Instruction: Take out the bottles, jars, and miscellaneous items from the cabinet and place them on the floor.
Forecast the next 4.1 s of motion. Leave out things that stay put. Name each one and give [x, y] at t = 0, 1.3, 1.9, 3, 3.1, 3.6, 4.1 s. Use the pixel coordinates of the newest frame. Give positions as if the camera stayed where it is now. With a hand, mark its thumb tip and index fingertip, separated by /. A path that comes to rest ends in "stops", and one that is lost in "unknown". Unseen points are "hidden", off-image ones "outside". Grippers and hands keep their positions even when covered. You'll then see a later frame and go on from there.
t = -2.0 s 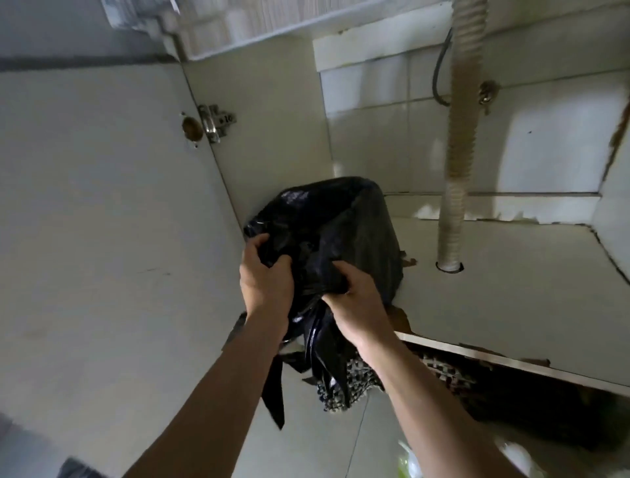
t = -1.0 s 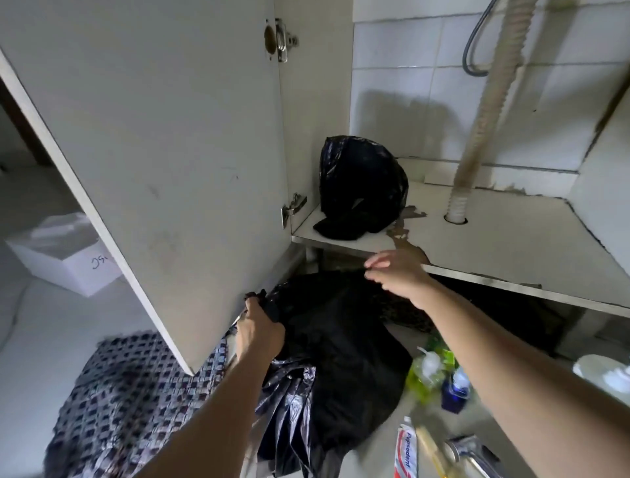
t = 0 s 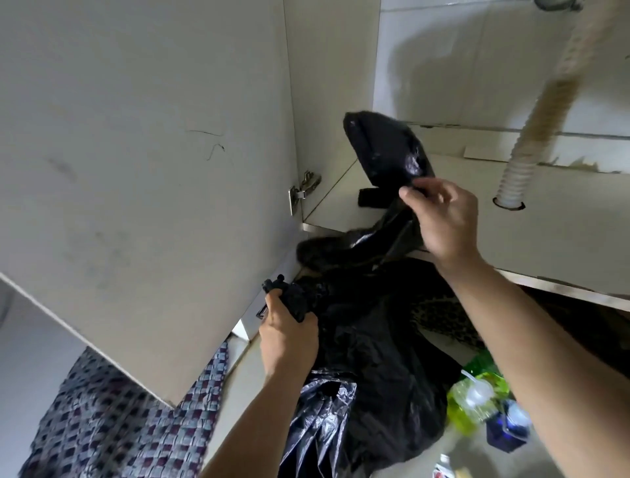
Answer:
bundle of black plastic bags: [366, 379] outside stops
single black plastic bag: [384, 192] outside stops
left hand: [306, 313]/[289, 293] [212, 475]/[201, 452] outside outside outside outside outside
right hand: [402, 189]/[407, 183] outside/[351, 474] outside outside outside outside outside

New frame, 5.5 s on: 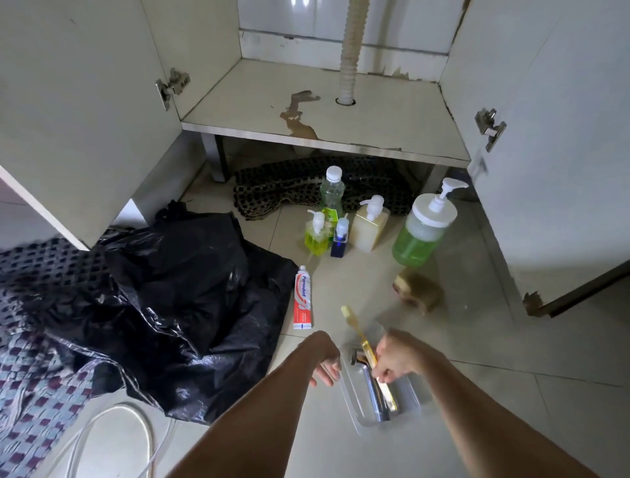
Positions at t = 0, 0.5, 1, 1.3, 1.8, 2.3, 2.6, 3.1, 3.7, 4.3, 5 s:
clear plastic container: [379, 384] [379, 384] [379, 384] [379, 384] [379, 384] [379, 384] [383, 371] [370, 208] hidden hidden outside
chrome sprayer head: [372, 386] [372, 386] [372, 386] [372, 386] [372, 386] [372, 386] [372, 386] [371, 220] hidden hidden hidden
yellow toothbrush: [368, 355] [356, 375] [356, 375] [356, 375] [356, 375] [356, 375] [356, 375] [326, 234] hidden hidden hidden
red and white toothpaste tube: [302, 299] [302, 299] [302, 297] [302, 287] [368, 355] [364, 382] [364, 382] [360, 257] hidden hidden outside
left hand: [333, 363]/[334, 374] [339, 365]/[338, 375] [335, 369]/[339, 370] [338, 367]/[337, 376] [338, 368]/[341, 377] [346, 374]/[343, 378] [343, 369]/[346, 377] [319, 264]/[326, 267] unknown
right hand: [378, 376]/[382, 370] [360, 339]/[363, 345] [299, 301]/[310, 282] [305, 290]/[314, 284] [369, 373]/[378, 368] [396, 335]/[396, 336] [392, 354]/[399, 362] [386, 226]/[375, 234] unknown

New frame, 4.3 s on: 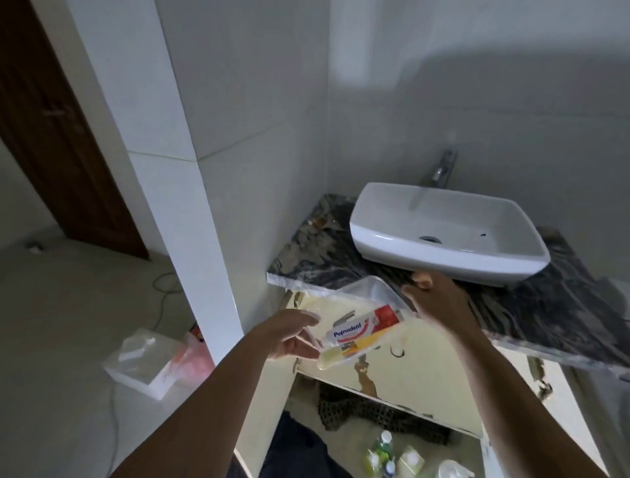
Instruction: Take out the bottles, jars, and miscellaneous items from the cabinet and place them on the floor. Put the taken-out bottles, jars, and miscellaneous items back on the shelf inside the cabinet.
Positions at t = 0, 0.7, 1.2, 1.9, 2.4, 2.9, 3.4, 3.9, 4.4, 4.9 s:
clear plastic container: [356, 320] [306, 267] [300, 257] [296, 258] [296, 258] [296, 258] hidden hidden hidden hidden
yellow toothbrush: [352, 348] [318, 277] [307, 266] [306, 263] [306, 263] hidden hidden hidden hidden hidden
red and white toothpaste tube: [362, 326] [312, 269] [301, 256] [301, 254] [301, 254] [301, 254] hidden hidden hidden hidden
large pump bottle of green soap: [453, 470] [453, 470] [453, 470] [453, 470] [453, 470] [453, 470] [453, 470] outside [446, 475] [458, 426]
left hand: [320, 324]/[321, 323] [299, 280]/[296, 280] [278, 270]/[277, 272] [314, 307]/[315, 314] [394, 444]/[390, 449] outside outside outside/[437, 477] [434, 465]/[445, 459] [442, 424]/[447, 405]
right hand: [402, 287]/[406, 294] [317, 284]/[316, 286] [307, 270]/[305, 271] [358, 324]/[355, 326] [445, 476]/[441, 477] outside outside outside/[456, 475] outside/[455, 459] [451, 422]/[468, 414]

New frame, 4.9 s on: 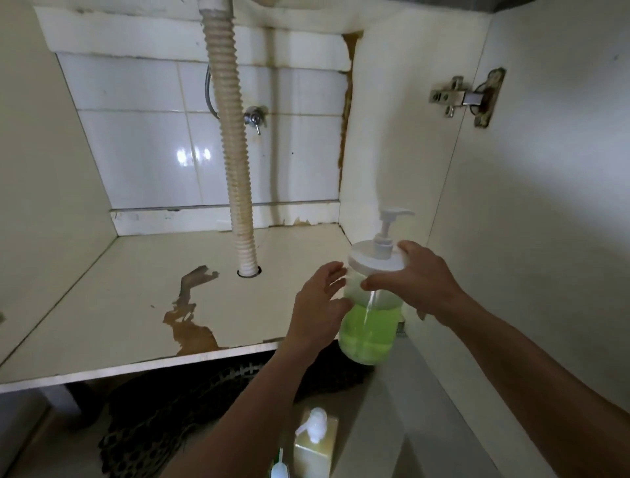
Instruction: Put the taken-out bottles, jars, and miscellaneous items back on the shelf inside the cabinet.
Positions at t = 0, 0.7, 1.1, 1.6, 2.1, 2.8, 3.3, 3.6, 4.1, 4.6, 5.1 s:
large pump bottle of green soap: [373, 301] [352, 248] [352, 240] stops
green dish soap bottle: [254, 434] [254, 434] [254, 434] [254, 434] [254, 434] [257, 436] [279, 384] [286, 312] [258, 267] [266, 262] [275, 249]
square cream pump bottle: [315, 445] [315, 445] [315, 445] [315, 445] [315, 445] [315, 447] [344, 416] [347, 322] [318, 276] [312, 266] [312, 254]
left hand: [347, 303]/[343, 264] [342, 275]/[330, 230] [340, 268]/[335, 226] [308, 318]/[313, 300] [297, 394]/[292, 343] [263, 455]/[261, 418] [286, 386]/[283, 359] [290, 301]/[279, 279] [269, 263]/[260, 242] [274, 286]/[259, 267] [283, 272]/[265, 255]
right hand: [361, 282]/[382, 258] [343, 236]/[363, 218] [346, 225]/[364, 208] [348, 282]/[358, 264] [356, 443]/[363, 423] outside/[313, 428] [349, 436]/[346, 388] [347, 336]/[359, 295] [323, 283]/[323, 259] [297, 267]/[327, 249] [303, 253]/[331, 228]

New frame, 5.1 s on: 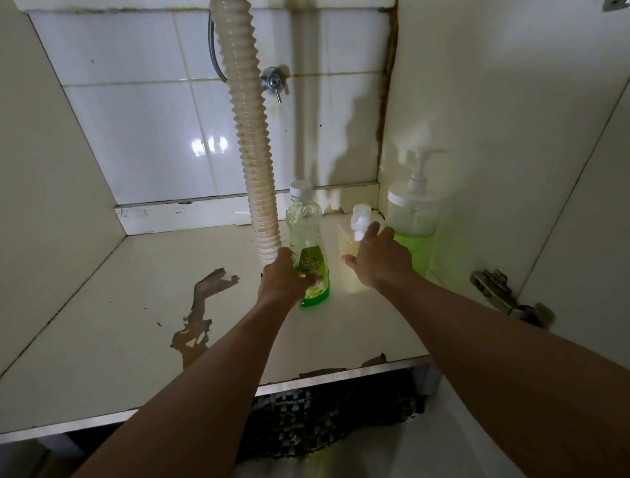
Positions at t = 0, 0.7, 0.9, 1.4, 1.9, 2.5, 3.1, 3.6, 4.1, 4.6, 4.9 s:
small yellow pump bottle: outside outside outside outside outside [213, 322] [243, 290] [244, 284] stops
small blue pump bottle: outside outside outside outside outside [276, 313] [286, 281] [281, 282] [286, 276] stops
left hand: [319, 277]/[294, 255] outside/[292, 468] outside outside [243, 477]/[243, 433] [212, 303]/[204, 281] [252, 306]/[236, 284] [253, 299]/[220, 278] outside/[378, 441] outside outside/[421, 448]
right hand: [343, 251]/[379, 217] outside outside outside [360, 460]/[356, 451] [274, 287]/[271, 283] [275, 260]/[274, 245] [278, 258]/[266, 234] [439, 448]/[430, 437] outside outside

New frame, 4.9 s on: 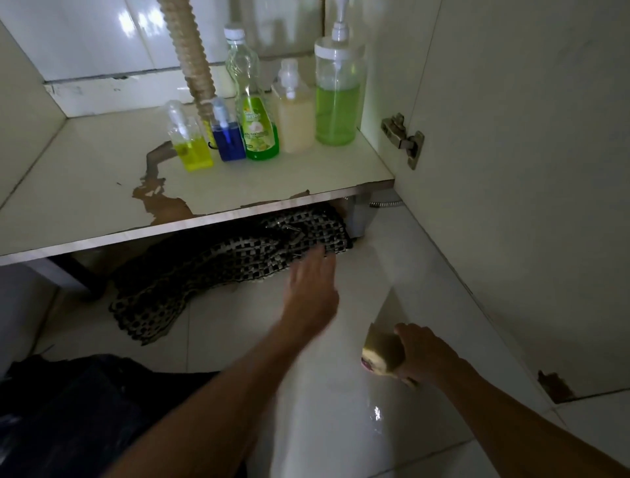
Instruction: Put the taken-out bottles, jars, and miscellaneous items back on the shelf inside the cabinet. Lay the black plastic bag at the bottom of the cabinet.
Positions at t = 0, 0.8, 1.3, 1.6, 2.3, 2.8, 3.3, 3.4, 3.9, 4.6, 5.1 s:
single black plastic bag: [64, 414] [64, 414] [64, 414] [64, 414] [64, 414] [64, 414] outside outside hidden hidden hidden
worn brown sponge: [386, 353] [353, 257] [320, 162] stops
left hand: [333, 283]/[330, 244] [284, 230]/[258, 186] [287, 227]/[258, 186] [285, 245]/[256, 208] [117, 280]/[95, 253] [72, 378]/[69, 363] outside outside outside/[18, 418] outside outside
right hand: [389, 370]/[394, 327] [359, 282]/[371, 259] [337, 166]/[327, 154] [330, 166]/[320, 148] [184, 266]/[180, 256] [140, 473]/[174, 437] outside/[75, 452] outside [46, 226]/outside outside/[292, 359] outside/[176, 405]

